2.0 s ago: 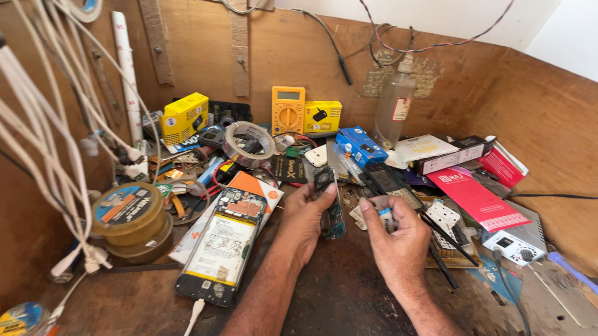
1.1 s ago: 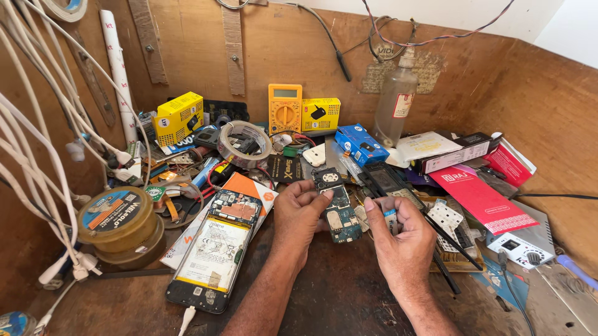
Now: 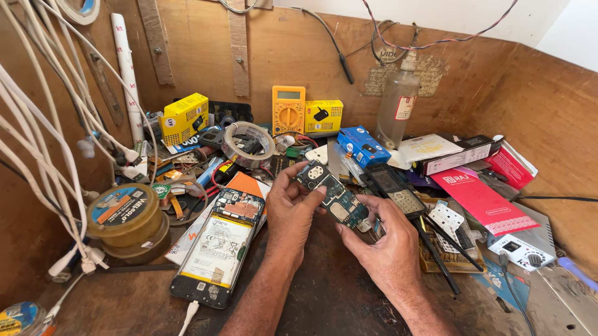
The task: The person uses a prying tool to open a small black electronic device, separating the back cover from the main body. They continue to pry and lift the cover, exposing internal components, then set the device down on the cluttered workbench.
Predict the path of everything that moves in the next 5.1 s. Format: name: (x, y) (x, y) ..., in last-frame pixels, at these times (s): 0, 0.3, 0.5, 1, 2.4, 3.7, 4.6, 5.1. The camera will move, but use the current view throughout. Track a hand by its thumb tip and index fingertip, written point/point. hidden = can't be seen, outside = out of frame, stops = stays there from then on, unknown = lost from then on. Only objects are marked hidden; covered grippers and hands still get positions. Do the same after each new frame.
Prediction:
small dark phone circuit board: (334, 195) (334, 194) (334, 194) (333, 197) (309, 230) (302, 234) stops
left hand: (323, 188)/(309, 166) (325, 190)/(313, 161) (324, 190)/(313, 161) (309, 176)/(307, 176) (311, 244)/(301, 209) (377, 243)/(370, 199) (467, 245)/(487, 207) (466, 250)/(498, 194)
right hand: (342, 230)/(360, 197) (343, 230)/(362, 199) (343, 229)/(361, 199) (340, 227)/(368, 191) (343, 203)/(365, 177) (395, 203)/(407, 195) (524, 248)/(515, 239) (570, 246)/(588, 249)

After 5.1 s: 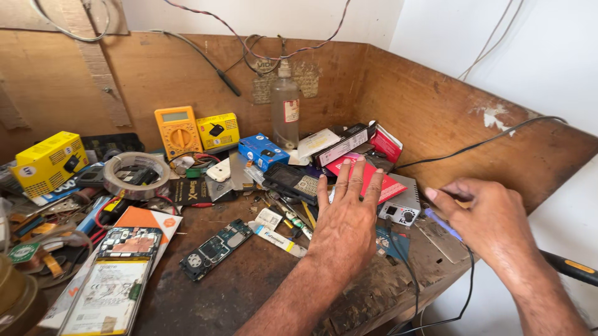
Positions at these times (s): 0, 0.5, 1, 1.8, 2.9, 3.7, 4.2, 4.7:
small dark phone circuit board: (217, 249) (217, 249) (217, 249) (217, 249) (225, 237) (225, 239) (225, 235) (225, 234)
purple-handled soldering iron: (445, 226) (431, 216) (465, 218) (281, 197) (294, 216) (299, 226) (291, 224) (286, 233)
left hand: (363, 222)/(375, 169) (317, 217)/(315, 172) (306, 216)/(299, 180) (273, 186)/(283, 200) (234, 250)/(212, 217) (231, 255)/(209, 223) stops
right hand: (431, 197)/(445, 196) (430, 218)/(448, 218) (472, 220)/(470, 212) (308, 238)/(324, 215) (294, 208)/(283, 199) (273, 224)/(272, 218) (264, 223)/(264, 216) (262, 231)/(263, 224)

